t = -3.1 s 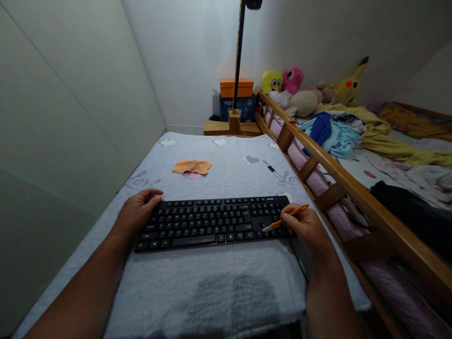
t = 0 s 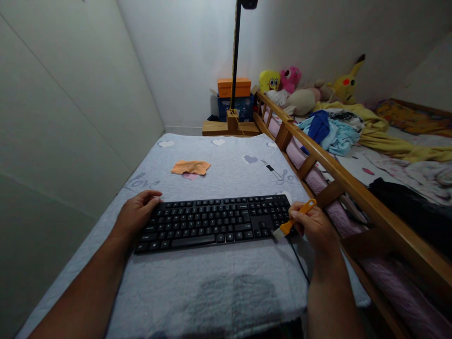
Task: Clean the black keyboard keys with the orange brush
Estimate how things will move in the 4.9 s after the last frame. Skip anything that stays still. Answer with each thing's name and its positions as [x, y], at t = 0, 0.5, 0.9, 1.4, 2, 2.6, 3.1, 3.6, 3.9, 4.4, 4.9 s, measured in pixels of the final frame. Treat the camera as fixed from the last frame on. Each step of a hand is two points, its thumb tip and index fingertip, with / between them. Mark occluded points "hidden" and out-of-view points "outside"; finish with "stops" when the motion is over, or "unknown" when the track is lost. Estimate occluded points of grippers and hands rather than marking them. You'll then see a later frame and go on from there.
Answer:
small orange brush: [294, 219] [283, 223] [281, 228] [291, 231] [280, 231] [297, 230] [279, 224] [289, 223] [290, 208] [265, 195] [265, 196]
right hand: [289, 211]/[292, 220] [278, 224]/[276, 227] [275, 230]/[274, 235] [285, 231]/[285, 238] [274, 231]/[274, 239] [291, 227]/[288, 235] [273, 222]/[270, 228] [283, 220]/[280, 226] [282, 205]/[278, 208] [261, 192]/[258, 195] [260, 190]/[259, 198]

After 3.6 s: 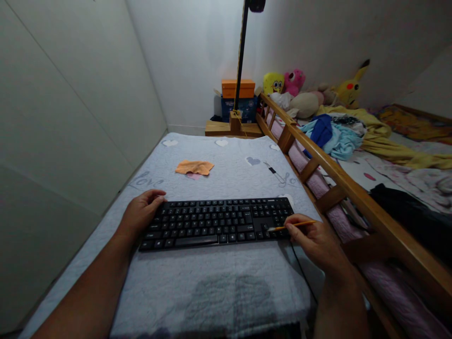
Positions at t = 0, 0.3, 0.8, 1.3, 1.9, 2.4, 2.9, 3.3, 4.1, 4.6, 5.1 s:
small orange brush: [292, 226] [293, 212] [268, 198] [268, 199] [268, 201] [268, 204] [270, 209] [271, 214] [270, 220] [256, 223] [261, 224]
right hand: [286, 223]/[283, 229] [286, 208]/[282, 212] [265, 195]/[262, 197] [264, 193]/[262, 201] [267, 196]/[263, 203] [266, 199]/[263, 206] [266, 205]/[265, 212] [267, 209]/[268, 215] [265, 214]/[267, 221] [251, 223]/[251, 225] [258, 224]/[258, 229]

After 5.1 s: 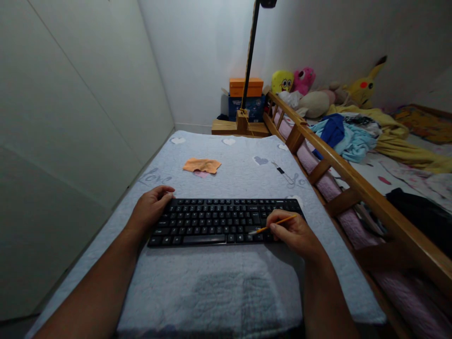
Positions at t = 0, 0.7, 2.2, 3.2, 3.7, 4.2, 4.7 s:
small orange brush: [272, 225] [256, 225] [262, 223] [264, 224] [273, 223] [283, 219] [266, 221]
right hand: [269, 226]/[269, 231] [253, 229]/[250, 230] [260, 224]/[259, 228] [261, 227]/[262, 231] [271, 225]/[272, 229] [278, 216]/[278, 222] [261, 219]/[258, 224]

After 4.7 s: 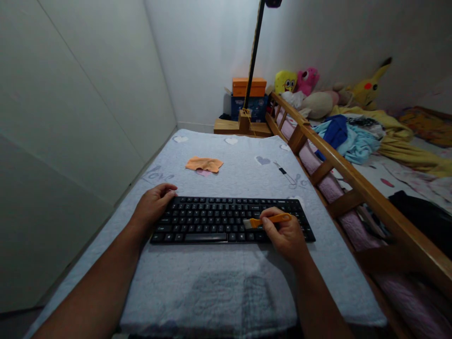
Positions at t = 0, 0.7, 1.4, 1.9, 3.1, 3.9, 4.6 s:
small orange brush: [268, 220] [269, 222] [275, 226] [277, 227] [268, 224] [269, 231] [265, 232]
right hand: [264, 218]/[260, 223] [265, 219]/[260, 226] [270, 225]/[269, 230] [275, 228]/[272, 232] [264, 225]/[262, 227] [265, 230]/[265, 237] [261, 231]/[261, 239]

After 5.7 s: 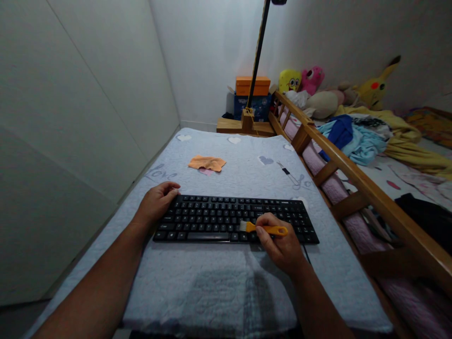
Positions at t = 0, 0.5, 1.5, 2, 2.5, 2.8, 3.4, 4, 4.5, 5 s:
small orange brush: [263, 229] [261, 233] [263, 232] [256, 228] [254, 215] [254, 220] [257, 227] [259, 229] [248, 231] [248, 229]
right hand: [258, 226]/[257, 233] [256, 230]/[256, 238] [258, 228]/[257, 236] [251, 227]/[250, 234] [250, 218]/[246, 222] [249, 222]/[246, 228] [252, 225]/[250, 233] [253, 226]/[253, 236] [244, 229]/[242, 238] [244, 228]/[242, 237]

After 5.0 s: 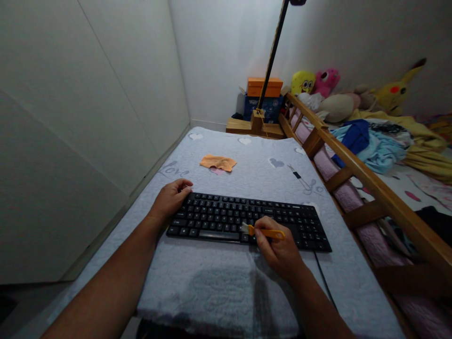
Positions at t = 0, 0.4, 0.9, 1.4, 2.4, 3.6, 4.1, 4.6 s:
small orange brush: [263, 232] [267, 231] [257, 235] [259, 234] [249, 225] [235, 221] [232, 216] [218, 217]
left hand: [192, 189]/[193, 187] [192, 189]/[193, 187] [192, 188]/[193, 187] [192, 188]/[193, 187] [189, 189]/[192, 187] [189, 186]/[190, 184] [211, 208]/[215, 198] [219, 220]/[222, 218]
right hand: [258, 230]/[256, 239] [260, 229]/[257, 236] [251, 233]/[248, 240] [251, 232]/[249, 239] [243, 226]/[240, 233] [231, 222]/[225, 229] [231, 220]/[227, 222] [218, 224]/[212, 227]

